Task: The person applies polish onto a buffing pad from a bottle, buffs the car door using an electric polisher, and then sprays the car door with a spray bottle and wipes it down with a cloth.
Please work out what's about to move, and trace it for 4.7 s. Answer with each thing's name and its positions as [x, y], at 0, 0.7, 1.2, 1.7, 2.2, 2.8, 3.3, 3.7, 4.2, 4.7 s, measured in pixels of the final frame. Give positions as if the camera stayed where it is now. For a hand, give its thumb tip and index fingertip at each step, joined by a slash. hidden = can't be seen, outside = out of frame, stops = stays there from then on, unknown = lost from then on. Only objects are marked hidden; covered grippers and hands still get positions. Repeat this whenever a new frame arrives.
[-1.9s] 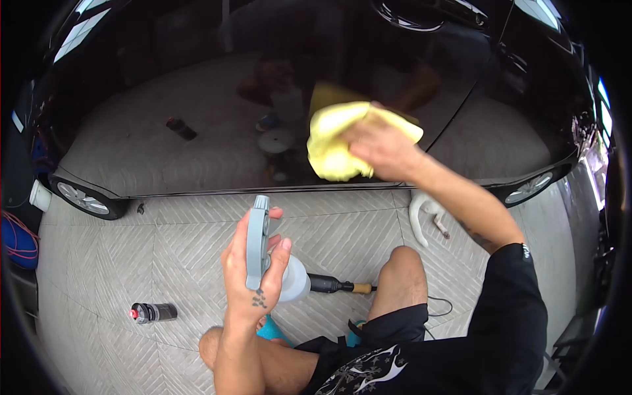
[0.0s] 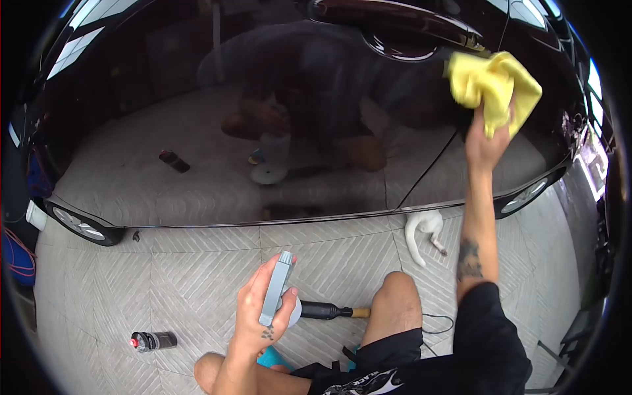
yellow microfiber cloth: [496, 87] [404, 70] [420, 253] [465, 261] [547, 158] [403, 74] [469, 66] [474, 87] [440, 94] [270, 43]
translucent spray bottle with gray trigger: [283, 301] [240, 294] [375, 285] [428, 274] [248, 286] [186, 262] [204, 261] [210, 266] stops
left hand: [290, 292]/[286, 257] [248, 285]/[242, 250] [381, 266]/[392, 212] [457, 187]/[449, 141] [234, 226]/[207, 182] [184, 235]/[176, 217] [200, 241]/[190, 225] [203, 245]/[193, 234] [207, 245]/[199, 235] [208, 246]/[201, 234]
right hand: [464, 109]/[474, 95] [357, 92]/[377, 70] [435, 232]/[423, 228] [493, 249]/[476, 237] [524, 156]/[534, 152] [437, 86]/[453, 68] [435, 69]/[458, 63] [450, 67]/[464, 69] [367, 86]/[378, 86] [247, 82]/[264, 45]

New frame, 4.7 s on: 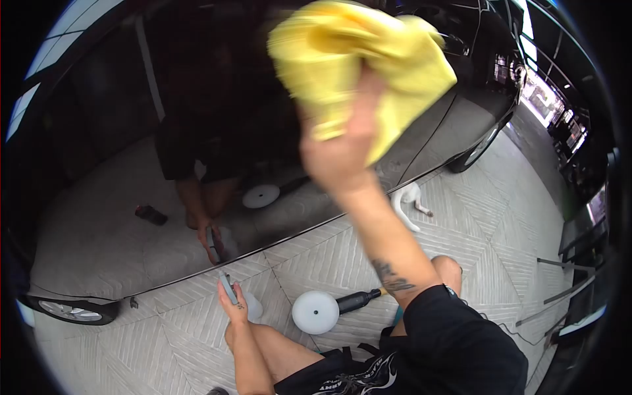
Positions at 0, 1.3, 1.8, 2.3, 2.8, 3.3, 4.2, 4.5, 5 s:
yellow microfiber cloth: [357, 61] [325, 202] [346, 163] [402, 96] [419, 101] [450, 122] [421, 117] [240, 129] [166, 160]
translucent spray bottle with gray trigger: [245, 301] [245, 300] [248, 307] [261, 305] [269, 301] [261, 306] [255, 307] stops
left hand: [235, 283]/[223, 274] [235, 281]/[223, 274] [236, 284]/[225, 275] [247, 286]/[236, 277] [251, 284]/[237, 274] [242, 285]/[229, 276] [236, 283]/[226, 276] stops
right hand: [327, 95]/[351, 62] [323, 200]/[309, 186] [342, 184]/[330, 166] [376, 126]/[379, 101] [382, 140]/[399, 119] [418, 130]/[429, 118] [444, 88]/[462, 74] [200, 167]/[187, 126] [194, 136]/[211, 109]

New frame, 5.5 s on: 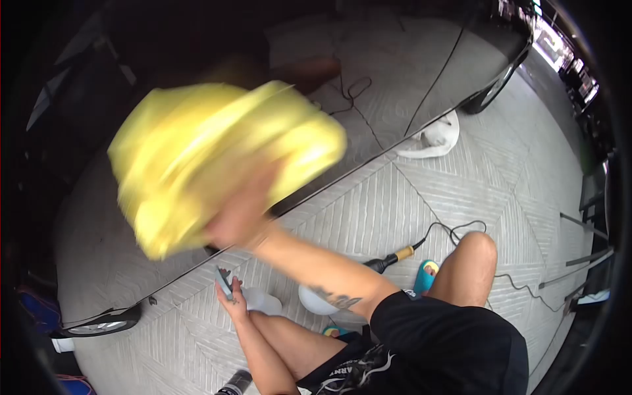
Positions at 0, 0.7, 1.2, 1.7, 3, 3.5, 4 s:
yellow microfiber cloth: [217, 158] [312, 35] [70, 193] [562, 174] [51, 214] [101, 125] [299, 71]
translucent spray bottle with gray trigger: [252, 299] [250, 300] [250, 305] [316, 292] [254, 303] [230, 317] [207, 343]
left hand: [233, 279]/[222, 271] [232, 280]/[220, 272] [227, 289]/[214, 280] [373, 268]/[379, 208] [234, 280]/[214, 263] [203, 300]/[191, 292] [184, 344]/[179, 346]
right hand: [204, 203]/[234, 156] [308, 79]/[330, 5] [85, 247]/[36, 236] [581, 168]/[573, 135] [70, 250]/[41, 236] [116, 182]/[88, 156] [266, 136]/[268, 96]

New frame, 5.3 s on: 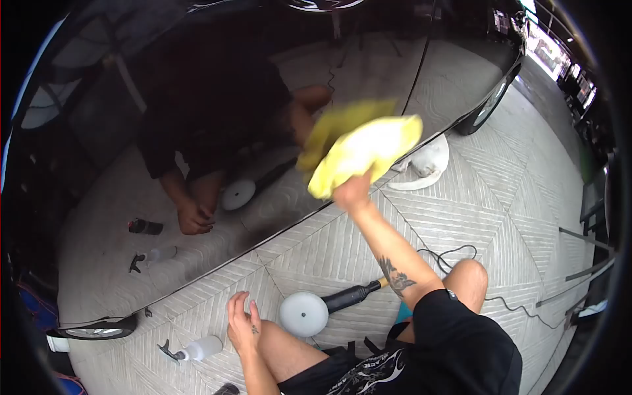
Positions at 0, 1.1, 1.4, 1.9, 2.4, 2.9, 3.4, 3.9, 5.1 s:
yellow microfiber cloth: [365, 153] [213, 90] [267, 141] [177, 162] [307, 111] [313, 170] [225, 296] [357, 237] [278, 91]
left hand: [251, 306]/[246, 297] [234, 312]/[231, 305] [237, 311]/[233, 304] [235, 312]/[232, 305] [237, 310]/[234, 304] [234, 313]/[231, 307] [240, 360]/[213, 319] [218, 305]/[211, 297] [254, 315]/[250, 308]
right hand: [338, 157]/[366, 124] [201, 101]/[221, 60] [254, 171]/[250, 136] [182, 213]/[141, 181] [285, 114]/[365, 76] [303, 155]/[359, 127] [223, 319]/[214, 279] [374, 217]/[371, 199] [238, 124]/[240, 74]

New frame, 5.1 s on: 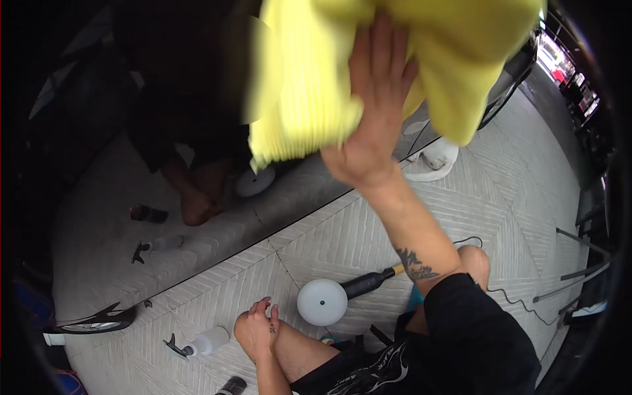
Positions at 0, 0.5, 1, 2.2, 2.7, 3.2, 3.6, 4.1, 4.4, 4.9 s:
yellow microfiber cloth: [385, 59] [241, 35] [267, 49] [119, 218] [277, 168] [454, 46] hidden [412, 202] hidden hidden
left hand: [275, 305]/[269, 298] [277, 303]/[271, 296] [270, 310]/[264, 304] [275, 308]/[269, 304] [261, 314]/[256, 308] [264, 312]/[259, 304] [266, 300]/[261, 293] [241, 368]/[236, 329] unknown
right hand: [323, 87]/[348, 31] [169, 137]/[140, 40] [165, 140]/[159, 5] [110, 279]/[67, 241] [279, 190]/[262, 151] [447, 25]/[471, 20] unknown

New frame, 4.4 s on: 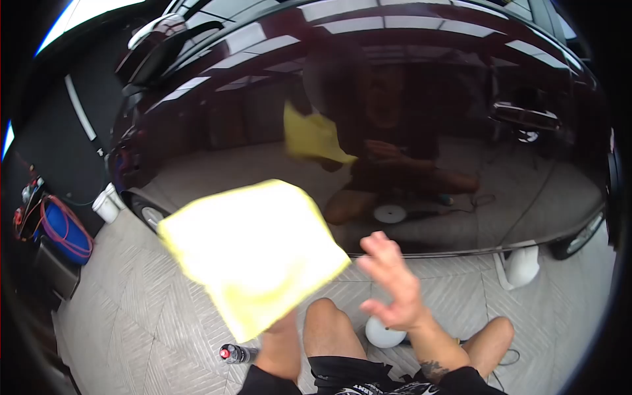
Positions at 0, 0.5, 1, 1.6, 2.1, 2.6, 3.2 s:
yellow microfiber cloth: [253, 252] [177, 7] [161, 8] [158, 8] [115, 117] [56, 177] outside
left hand: [228, 267]/[239, 211] [176, 2]/[167, 4] [153, 5]/outside [166, 15]/[152, 9] [138, 120]/[115, 120] [45, 137]/[45, 136] outside
right hand: [355, 305]/[360, 261] [433, 307]/[440, 293] [430, 312]/[439, 297] [430, 315]/[440, 301] [454, 322]/[463, 313] [439, 316]/[447, 305] [439, 319]/[446, 306]

